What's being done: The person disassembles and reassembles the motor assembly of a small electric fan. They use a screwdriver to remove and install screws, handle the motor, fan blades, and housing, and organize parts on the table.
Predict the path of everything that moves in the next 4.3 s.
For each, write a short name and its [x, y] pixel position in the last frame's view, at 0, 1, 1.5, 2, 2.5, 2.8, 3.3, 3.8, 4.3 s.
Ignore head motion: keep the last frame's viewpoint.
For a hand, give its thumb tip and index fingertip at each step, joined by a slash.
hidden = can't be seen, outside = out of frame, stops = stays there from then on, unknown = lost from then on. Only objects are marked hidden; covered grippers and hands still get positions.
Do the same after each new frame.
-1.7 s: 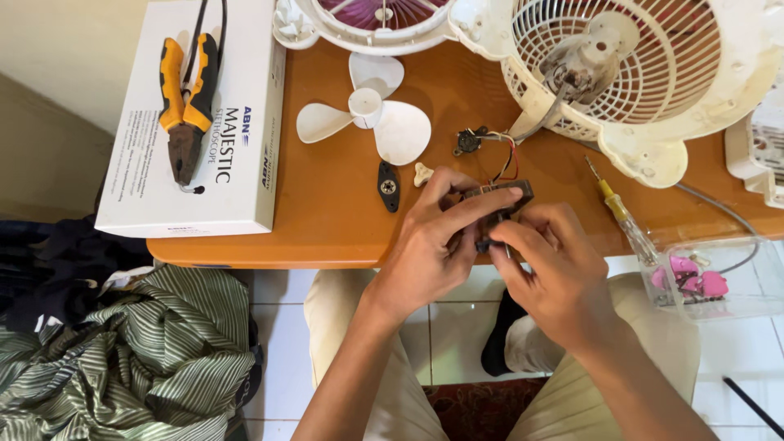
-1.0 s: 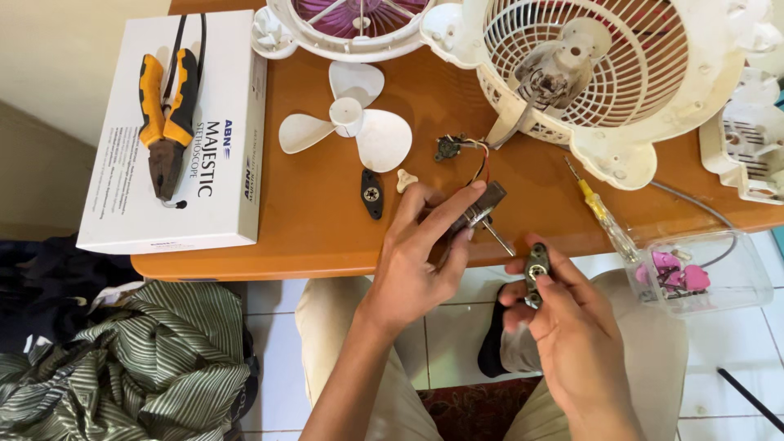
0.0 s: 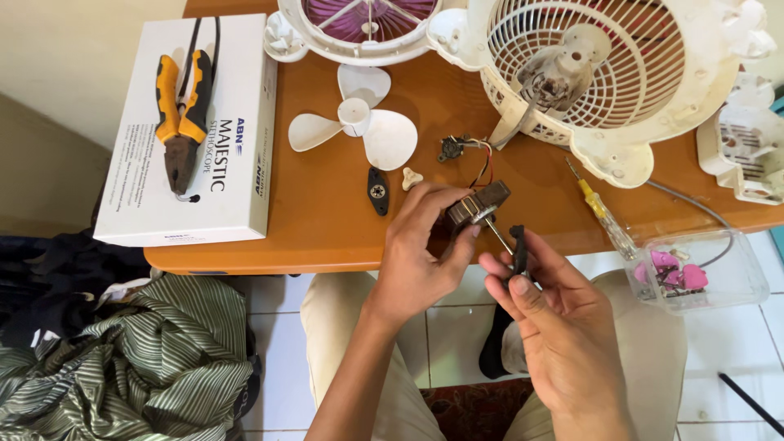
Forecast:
small electric fan motor: [479, 205] [481, 205] [479, 205] [479, 209] [482, 213] [481, 214] [481, 215] [485, 210] [502, 203]
black oval bearing bracket: [518, 255] [513, 249] [502, 252] [492, 240] [488, 230] [487, 230] [485, 230] [497, 221] [522, 208]
left hand: [471, 228]/[467, 193] [462, 236]/[471, 195] [483, 267]/[472, 193] [473, 256]/[469, 195] [465, 246]/[469, 195] [459, 246]/[469, 193] [463, 238]/[468, 200] [477, 240]/[467, 199] [511, 238]/[483, 210]
right hand: [518, 280]/[521, 235] [522, 255]/[530, 222] [511, 259]/[514, 186] [514, 237]/[508, 185] [515, 222]/[506, 188] [516, 224]/[507, 191] [513, 224]/[509, 194] [512, 206]/[501, 181] [531, 207]/[525, 188]

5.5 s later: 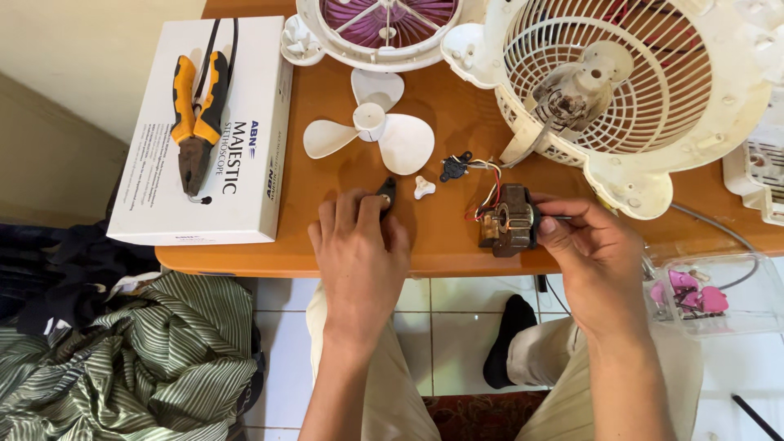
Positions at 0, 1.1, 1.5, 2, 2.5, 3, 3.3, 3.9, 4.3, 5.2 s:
small electric fan motor: [513, 219] [515, 216] [515, 217] [511, 217] [516, 218] [516, 222] [515, 226] [513, 225] [527, 220] [530, 218]
black oval bearing bracket: [385, 198] [492, 215] [491, 214] [492, 216] [495, 218] [493, 220] [484, 233] [465, 208] [474, 208] [485, 219]
left hand: [393, 219]/[384, 200] [475, 227]/[484, 197] [489, 237]/[489, 207] [483, 220]/[487, 211] [489, 229]/[487, 204] [501, 265]/[492, 192] [493, 257]/[498, 201] [474, 209]/[465, 172] [483, 204]/[466, 192] [490, 255]/[476, 204]

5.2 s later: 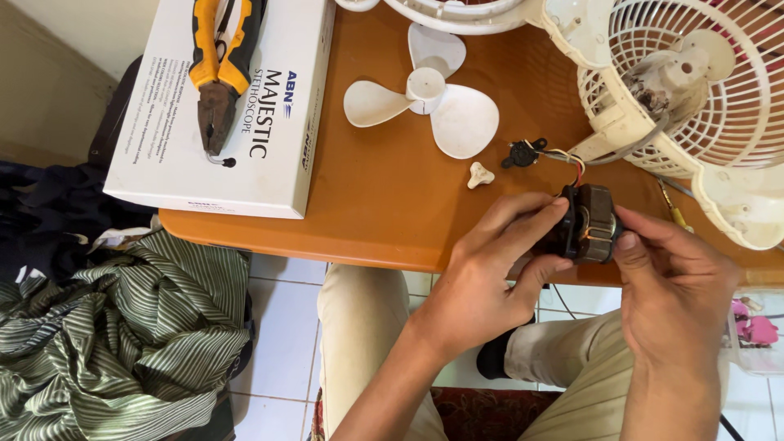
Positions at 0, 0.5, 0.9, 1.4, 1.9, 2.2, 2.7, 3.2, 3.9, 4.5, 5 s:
small electric fan motor: [595, 224] [603, 228] [599, 230] [598, 227] [598, 224] [601, 235] [605, 218] [609, 218] [628, 217] [613, 217] [608, 219]
black oval bearing bracket: [615, 228] [624, 230] [621, 230] [623, 228] [626, 229] [632, 243] [633, 225] [638, 221] [655, 216] [640, 217] [634, 218]
black oval bearing bracket: [568, 224] [574, 228] [548, 228] [557, 232] [545, 202] [558, 208] [527, 218] [518, 211] [608, 228] [593, 225] [583, 221]
left hand: [565, 265]/[560, 205] [575, 276]/[570, 212] [580, 271]/[572, 190] [537, 238]/[554, 214] [535, 220]/[558, 186] [530, 221]/[555, 186] [495, 227]/[535, 198] [523, 245]/[516, 186] [581, 252]/[603, 217] [601, 271]/[581, 220] [586, 257]/[570, 214]
right hand: [620, 237]/[624, 217] [629, 236]/[626, 220] [626, 242]/[628, 220] [630, 239]/[631, 218] [556, 263]/[607, 178] [556, 264]/[627, 195] [563, 254]/[620, 178] [574, 258]/[635, 172] [592, 256]/[634, 175] [586, 258]/[629, 179] [580, 260]/[627, 181]

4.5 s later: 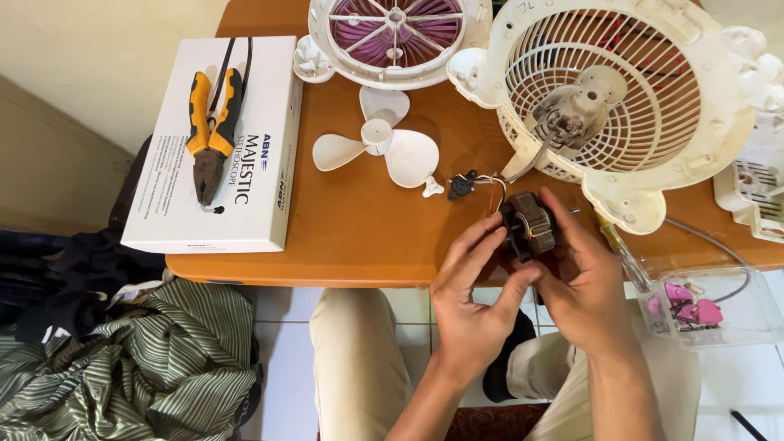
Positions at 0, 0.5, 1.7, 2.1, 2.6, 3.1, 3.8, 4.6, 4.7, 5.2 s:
small electric fan motor: [532, 223] [529, 225] [530, 226] [526, 223] [530, 224] [526, 223] [519, 224] [510, 225] stops
black oval bearing bracket: [551, 220] [548, 221] [549, 223] [544, 220] [547, 221] [543, 225] [536, 233] [511, 242] stops
black oval bearing bracket: [512, 230] [507, 228] [513, 227] [508, 225] [511, 226] [508, 222] [502, 217] [510, 209] stops
left hand: [525, 267]/[501, 227] [514, 258]/[495, 223] [507, 239]/[501, 216] [514, 237]/[500, 195] [520, 248]/[504, 193] [508, 246]/[505, 206] [520, 264]/[500, 200] [486, 242]/[491, 210] [486, 241]/[490, 208] [496, 240]/[492, 207]
right hand: [522, 260]/[544, 192] [515, 261]/[543, 193] [516, 264]/[537, 197] [521, 262]/[538, 196] [529, 269]/[542, 196] [549, 243]/[549, 210] [539, 247]/[543, 227] [533, 240]/[534, 207] stops

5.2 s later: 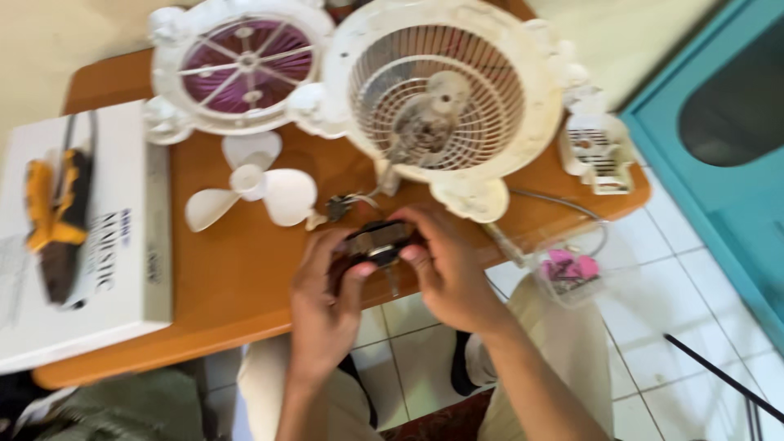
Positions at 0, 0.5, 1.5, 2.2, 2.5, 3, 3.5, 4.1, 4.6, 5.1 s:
small electric fan motor: [377, 240] [378, 237] [334, 290] [314, 325] [370, 276] [387, 244] [384, 246] [382, 247] [378, 250] [375, 248]
black oval bearing bracket: [383, 256] [383, 252] [339, 308] [323, 343] [379, 290] [395, 257] [395, 259] [394, 260] [391, 259] [386, 259]
black oval bearing bracket: [372, 227] [373, 223] [330, 272] [304, 309] [361, 262] [376, 230] [374, 233] [370, 236] [364, 238] [363, 236]
left hand: [368, 262]/[355, 232] [368, 260]/[354, 229] [328, 313]/[313, 274] [300, 323]/[298, 301] [368, 297]/[338, 271] [391, 271]/[363, 224] [388, 274]/[365, 226] [381, 276]/[358, 243] [384, 279]/[350, 241] [380, 273]/[357, 227]
right hand: [403, 247]/[397, 218] [398, 250]/[393, 211] [458, 319]/[456, 301] [568, 289]/[565, 269] [566, 282]/[570, 279] [569, 290]/[566, 282] [568, 291]/[575, 287] [583, 284]/[584, 279] [582, 281]/[585, 277] [585, 286]/[591, 289]

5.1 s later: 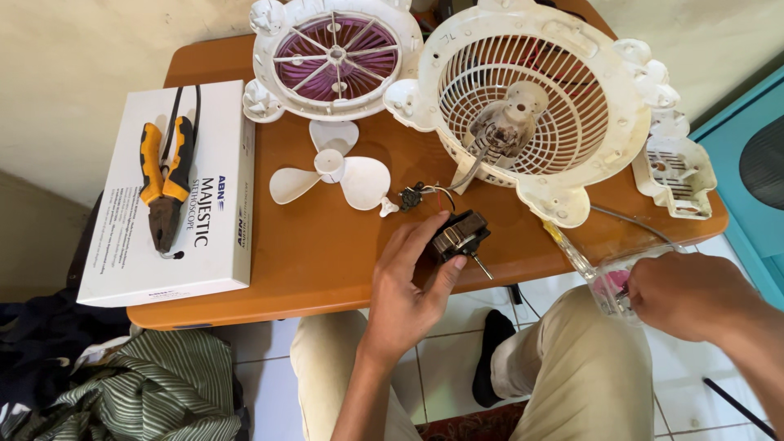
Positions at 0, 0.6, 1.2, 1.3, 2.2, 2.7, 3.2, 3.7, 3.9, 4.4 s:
left hand: [461, 260]/[444, 214] [466, 262]/[449, 216] [466, 259]/[449, 216] [468, 259]/[451, 217] [463, 265]/[433, 237] [467, 267]/[433, 245] stops
right hand: [650, 303]/[655, 307] [659, 305]/[662, 313] [692, 331]/[651, 306] [701, 331]/[652, 302] [646, 334]/[623, 304] [624, 338]/[624, 313] [642, 345]/[626, 314] [627, 338]/[622, 310] [631, 336]/[628, 314] [660, 329]/[650, 312]

